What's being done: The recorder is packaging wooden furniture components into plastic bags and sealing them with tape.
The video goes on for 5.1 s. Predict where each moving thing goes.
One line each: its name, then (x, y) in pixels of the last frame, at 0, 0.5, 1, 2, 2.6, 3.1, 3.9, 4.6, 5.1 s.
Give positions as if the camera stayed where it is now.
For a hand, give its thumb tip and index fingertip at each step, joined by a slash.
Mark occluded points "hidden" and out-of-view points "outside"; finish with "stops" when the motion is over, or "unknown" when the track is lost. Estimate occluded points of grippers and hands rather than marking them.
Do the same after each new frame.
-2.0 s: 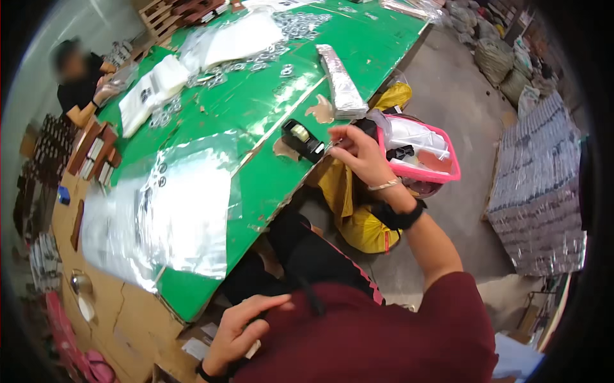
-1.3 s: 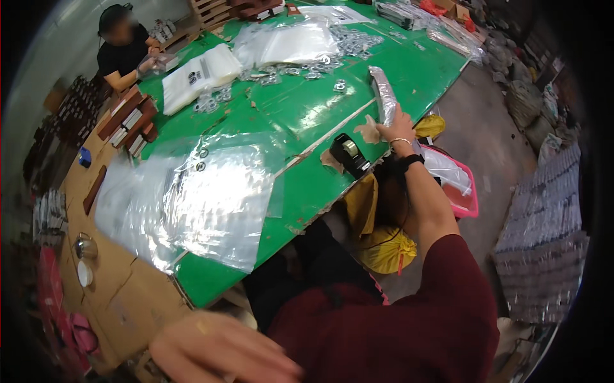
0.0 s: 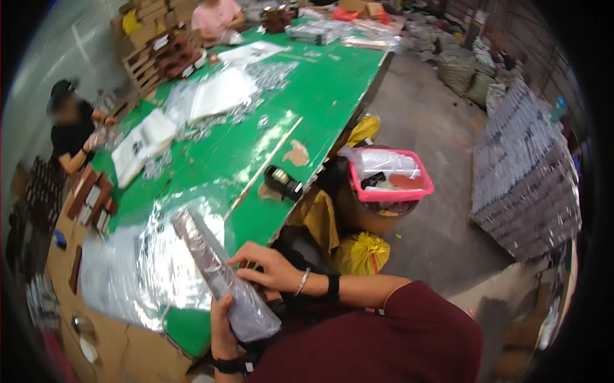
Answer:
plastic-wrapped wooden component: (223, 276) (181, 310) (199, 313) (189, 247) stops
left hand: (229, 295)/(231, 275) (187, 324)/(190, 306) (221, 319)/(215, 301) (223, 308)/(229, 310) (231, 303)/(236, 310) (262, 304)/(252, 298) (240, 298)/(252, 300) (233, 305)/(236, 296) (239, 304)/(238, 292)
right hand: (242, 272)/(234, 262) (297, 237)/(291, 235) (276, 276)/(269, 275) (223, 244)/(216, 232) (242, 238)/(236, 237) (238, 298)/(237, 300) (236, 293)/(236, 300) (236, 277)/(233, 291) (239, 281)/(242, 289)

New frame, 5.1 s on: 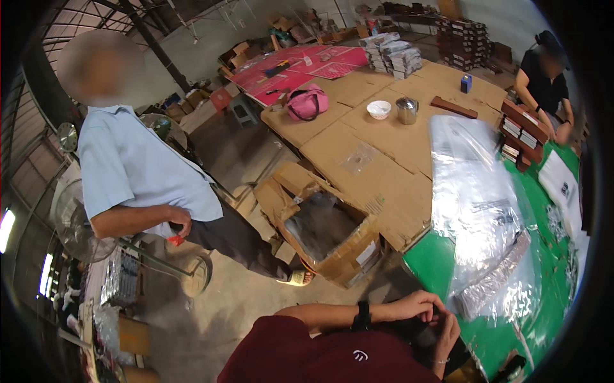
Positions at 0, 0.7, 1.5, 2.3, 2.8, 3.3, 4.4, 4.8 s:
left hand: (431, 308)/(442, 310) (432, 306)/(432, 315) (426, 306)/(432, 311) (431, 313)/(437, 316) (431, 315)/(436, 318) (432, 312)/(436, 317) (436, 308)/(439, 314) (461, 282)/(469, 265)
right hand: (452, 313)/(440, 311) (441, 316)/(436, 311) (436, 322)/(435, 314) (437, 326)/(435, 321) (434, 326)/(432, 322) (438, 325)/(435, 320) (439, 328)/(435, 323) (480, 317)/(486, 308)

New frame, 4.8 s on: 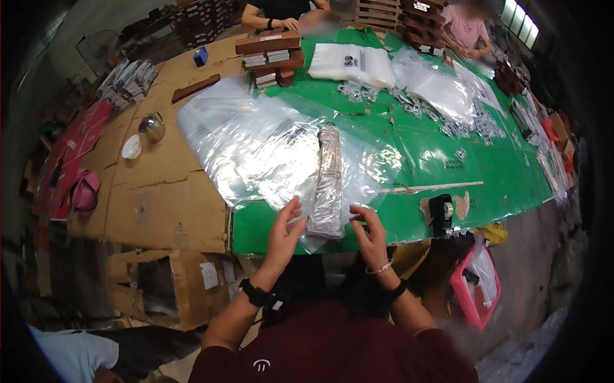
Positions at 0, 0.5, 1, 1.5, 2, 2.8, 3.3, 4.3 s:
plastic-wrapped wooden component: (329, 183) (325, 182) (314, 149) (401, 145) (455, 184) (521, 326) hidden (576, 244)
left hand: (303, 220)/(298, 201) (337, 203)/(312, 167) (297, 161)/(302, 162) (378, 138)/(374, 156) (438, 170)/(426, 193) (528, 315)/(507, 314) unknown
right hand: (355, 221)/(352, 211) (336, 235)/(335, 216) (363, 230)/(352, 217) unknown

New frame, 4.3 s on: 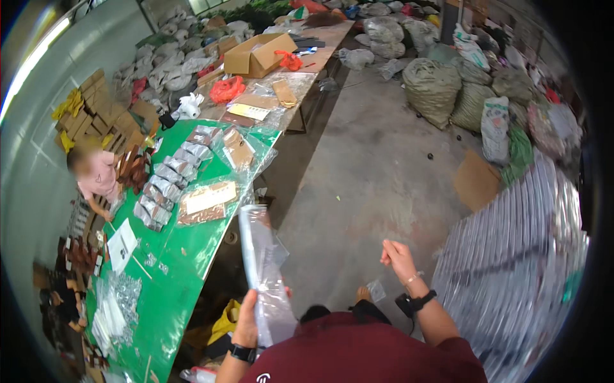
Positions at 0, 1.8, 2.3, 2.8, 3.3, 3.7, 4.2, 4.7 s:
plastic-wrapped wooden component: (266, 278) (275, 103) (314, 182) (298, 259) (278, 320) (262, 360) outside outside
red and black thread snips: (310, 65) (293, 65) (310, 68) (232, 163) (178, 263) (199, 361) outside hidden
left hand: (249, 289)/(278, 284) (277, 97)/(272, 109) (320, 191)/(303, 185) (307, 282)/(296, 265) (280, 325)/(266, 317) (270, 361)/(261, 346) outside outside
right hand: (384, 244)/(381, 258) (307, 97)/(307, 98) (318, 149)/(314, 155) (296, 235)/(286, 240) (241, 295)/(242, 298) (215, 357)/(231, 354) outside outside

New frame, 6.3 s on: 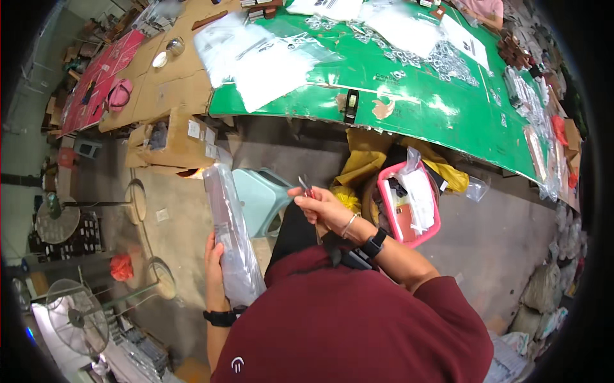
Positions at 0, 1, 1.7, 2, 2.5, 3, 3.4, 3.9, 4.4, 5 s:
plastic-wrapped wooden component: (232, 237) (240, 74) (247, 93) (250, 102) (236, 117) (254, 159) (251, 159) stops
red and black thread snips: (307, 191) (255, 78) (258, 112) (258, 118) (256, 137) (266, 162) (262, 162) stops
left hand: (223, 246)/(224, 227) (226, 75)/(235, 67) (232, 103)/(238, 91) (237, 109)/(243, 96) (228, 136)/(231, 116) (236, 175)/(245, 170) (245, 166)/(246, 159) (240, 167)/(243, 160) (245, 167)/(241, 163) (252, 165)/(246, 163)
right hand: (297, 200)/(290, 195) (237, 83)/(248, 84) (245, 112)/(248, 119) (247, 120)/(253, 125) (243, 139)/(246, 137) (266, 165)/(266, 160) (261, 165)/(262, 161) (256, 167)/(256, 165) stops

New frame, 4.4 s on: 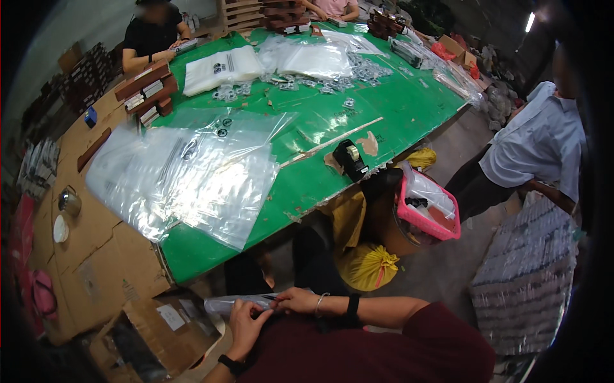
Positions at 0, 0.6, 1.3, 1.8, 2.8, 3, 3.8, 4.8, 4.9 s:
red and black thread snips: (276, 301) (274, 296) (288, 293) (291, 295) (288, 295) (286, 295) stops
left hand: (269, 313)/(259, 312) (274, 305)/(263, 308) (277, 307)/(272, 310) (276, 309)/(273, 313) (282, 308)/(279, 311) stops
right hand: (276, 307)/(272, 307) (274, 303)/(268, 303) (290, 304)/(279, 306) (297, 302)/(287, 297) (295, 299)/(291, 290) (292, 300)/(289, 291) (292, 295)/(286, 285) stops

